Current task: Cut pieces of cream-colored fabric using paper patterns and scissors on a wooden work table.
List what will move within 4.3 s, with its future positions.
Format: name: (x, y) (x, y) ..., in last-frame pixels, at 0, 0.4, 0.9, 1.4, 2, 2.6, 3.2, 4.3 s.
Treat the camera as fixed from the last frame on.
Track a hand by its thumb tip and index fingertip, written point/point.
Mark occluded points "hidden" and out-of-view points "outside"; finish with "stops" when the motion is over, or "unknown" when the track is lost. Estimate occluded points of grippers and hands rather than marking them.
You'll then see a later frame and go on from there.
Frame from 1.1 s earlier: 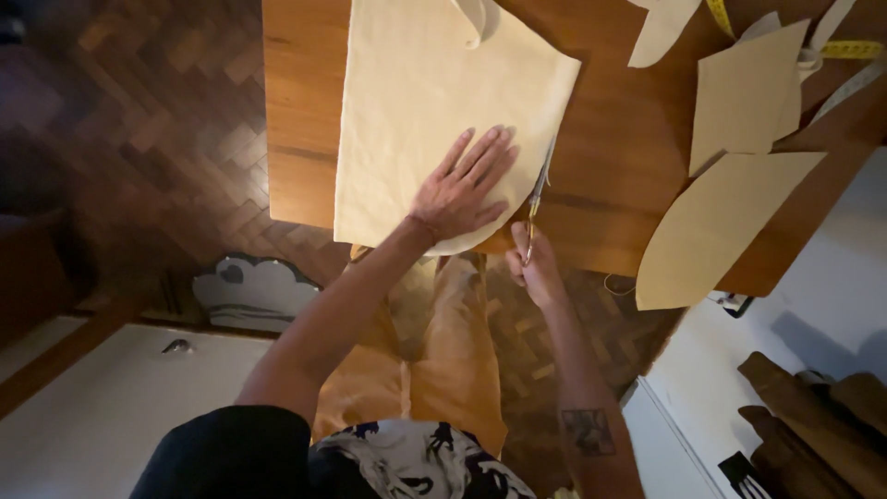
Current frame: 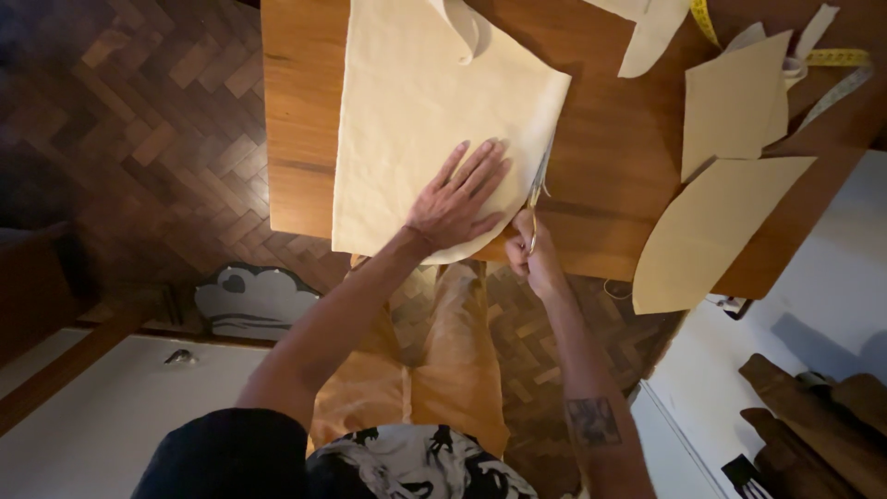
metal scissors with gold handles: (535, 202) (533, 199) (536, 192) (539, 188) (542, 184) (539, 177) (545, 171) (556, 155)
left hand: (502, 217)/(507, 158) (499, 220)/(504, 161) (498, 222)/(503, 163) (499, 221)/(503, 162) (503, 197)/(514, 148) (531, 165)/(557, 97) (535, 169)/(558, 97) (539, 168)/(559, 97)
right hand: (527, 214)/(510, 226) (526, 211)/(513, 228) (528, 200)/(516, 219) (532, 193)/(519, 214) (538, 189)/(517, 202) (523, 188)/(510, 206) (528, 183)/(523, 199) (549, 169)/(538, 192)

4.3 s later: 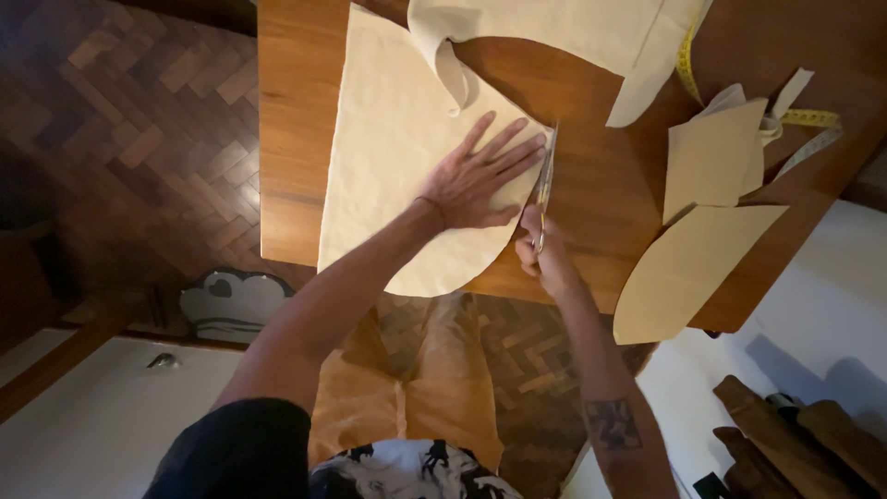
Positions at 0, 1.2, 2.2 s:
metal scissors with gold handles: (542, 198) (555, 184) (619, 253)
left hand: (524, 213)/(545, 148) (519, 207)/(546, 146) (560, 217)/(582, 185)
right hand: (534, 212)/(523, 231) (539, 200)/(542, 220) (588, 268)/(590, 269)

